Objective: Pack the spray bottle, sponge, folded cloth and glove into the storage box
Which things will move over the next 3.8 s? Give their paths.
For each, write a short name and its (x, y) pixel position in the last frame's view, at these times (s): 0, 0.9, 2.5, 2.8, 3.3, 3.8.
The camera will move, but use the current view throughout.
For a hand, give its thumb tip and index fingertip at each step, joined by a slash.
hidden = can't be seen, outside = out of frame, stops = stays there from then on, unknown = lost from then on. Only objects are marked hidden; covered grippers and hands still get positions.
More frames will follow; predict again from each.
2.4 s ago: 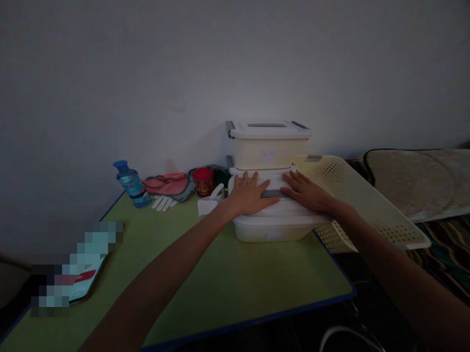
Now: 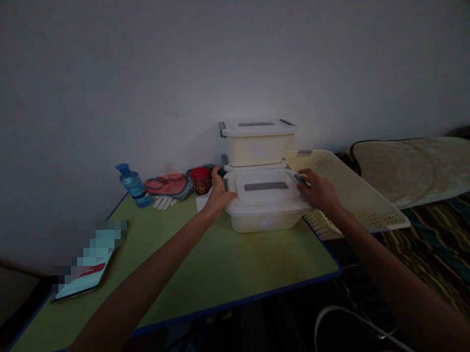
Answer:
medium cream storage box with lid: (255, 166) (254, 167) (269, 141) (276, 150) (281, 175) (279, 180)
deep cream storage box: (257, 146) (257, 146) (282, 80) (291, 75) (299, 94) (300, 108)
white box lid with grey handle: (257, 127) (257, 127) (286, 40) (297, 24) (304, 35) (305, 57)
left hand: (234, 194)/(219, 165) (233, 168)/(220, 158) (248, 114)/(240, 103) (250, 117)/(245, 114) (248, 137)/(247, 136) (251, 147)/(247, 140)
right hand: (299, 184)/(296, 173) (290, 163)/(291, 159) (301, 110)/(304, 114) (313, 112)/(319, 120) (321, 132)/(324, 142) (319, 142)/(323, 149)

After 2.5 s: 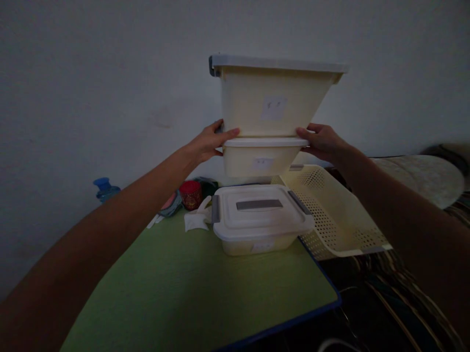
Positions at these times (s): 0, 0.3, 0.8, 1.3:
medium cream storage box with lid: (261, 157) (269, 168) (275, 198) (273, 203)
deep cream storage box: (274, 101) (282, 99) (288, 119) (290, 132)
white box lid with grey handle: (278, 64) (287, 51) (294, 63) (296, 82)
left hand: (241, 131)/(233, 119) (242, 136)/(237, 130) (240, 158)/(238, 154) (242, 169)/(238, 159)
right hand: (293, 128)/(296, 132) (305, 132)/(311, 140) (315, 153)/(318, 163) (313, 163)/(317, 170)

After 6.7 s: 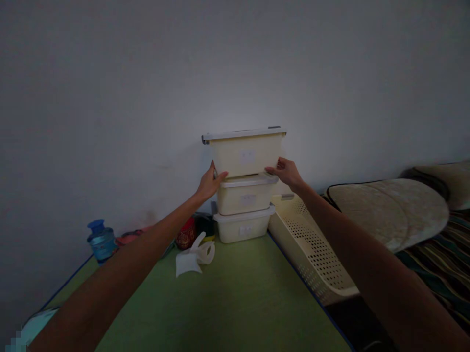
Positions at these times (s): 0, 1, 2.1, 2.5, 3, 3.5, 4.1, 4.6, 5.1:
deep cream storage box: (246, 155) (258, 222) (251, 273) (249, 277) stops
white box lid with grey handle: (245, 133) (259, 185) (250, 242) (248, 246) stops
right hand: (265, 168)/(266, 163) (282, 242)/(288, 217) (272, 299)/(278, 272) (271, 302)/(278, 274) (298, 262)/(294, 247) (280, 244)/(276, 221) (285, 241)/(282, 225) stops

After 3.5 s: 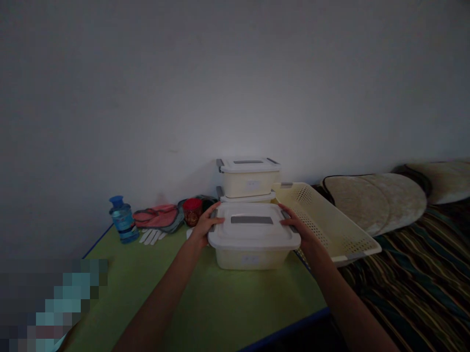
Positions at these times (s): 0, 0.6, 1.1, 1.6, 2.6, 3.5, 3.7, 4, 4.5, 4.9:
deep cream storage box: (252, 249) (252, 249) (252, 249) (252, 248) (252, 247) (252, 238) stops
white box lid with grey handle: (253, 222) (252, 223) (252, 222) (252, 223) (251, 222) (255, 208) (257, 197) (260, 178) (252, 165) (249, 162)
left hand: (225, 220)/(220, 202) (223, 218)/(221, 203) (220, 219)/(221, 204) (218, 219)/(220, 202) (208, 226)/(210, 207) (224, 239)/(220, 198) (231, 228)/(219, 189) (241, 197)/(231, 172) (237, 173)/(226, 161) (236, 169)/(225, 161)
right hand: (281, 222)/(278, 204) (285, 220)/(283, 207) (285, 219)/(281, 208) (285, 219)/(281, 208) (294, 222)/(293, 213) (291, 232)/(300, 210) unknown

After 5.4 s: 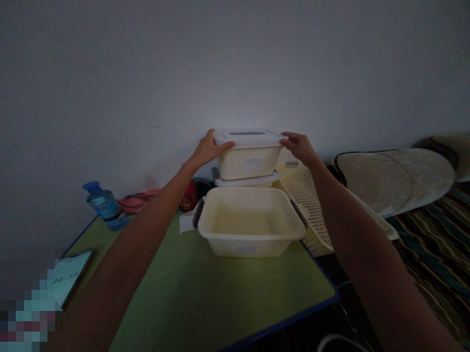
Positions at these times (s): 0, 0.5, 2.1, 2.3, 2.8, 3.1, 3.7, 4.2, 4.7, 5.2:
white glove: (187, 223) (187, 223) (187, 223) (187, 223) (187, 223) (187, 223) (157, 230) (166, 243) (174, 236) (154, 217)
left hand: (232, 144)/(218, 133) (231, 142)/(220, 137) (217, 150)/(199, 132) (197, 164)/(181, 151) (186, 221)/(180, 201) unknown
right hand: (278, 138)/(278, 135) (279, 139)/(279, 130) (285, 133)/(293, 121) (294, 132)/(300, 115) (226, 163)/(229, 123) (132, 272)/(116, 250) (167, 252)/(164, 245) (174, 241)/(174, 237) (180, 241)/(175, 229) (175, 248)/(166, 238)

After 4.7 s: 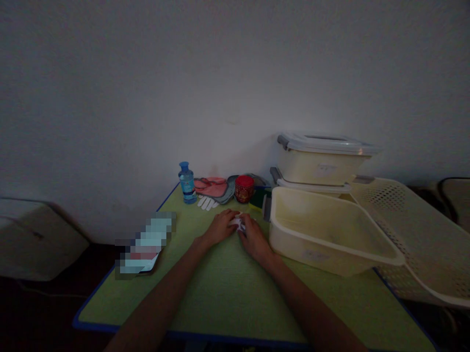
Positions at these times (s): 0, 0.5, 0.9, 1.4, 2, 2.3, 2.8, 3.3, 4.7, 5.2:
white glove: (238, 223) (225, 202) (216, 200) (238, 209) stops
grey-green cloth: (228, 191) (228, 191) (228, 191) (228, 191) (233, 184) (235, 186) (240, 181) (259, 186) stops
pink cloth: (211, 187) (211, 187) (211, 187) (211, 187) (211, 187) (211, 187) (211, 187) (219, 185) (224, 157) (238, 203)
left hand: (235, 226)/(241, 216) (220, 204)/(222, 201) (209, 201)/(211, 197) (226, 207)/(230, 201) (225, 192)/(229, 189) (227, 175)/(231, 172) (230, 180)/(228, 176) (223, 173)/(220, 170) (215, 140)/(216, 136) (234, 190)/(230, 190)
right hand: (241, 230)/(237, 217) (238, 234)/(231, 223) (237, 235)/(230, 227) (234, 234)/(228, 223) (231, 234)/(231, 222) stops

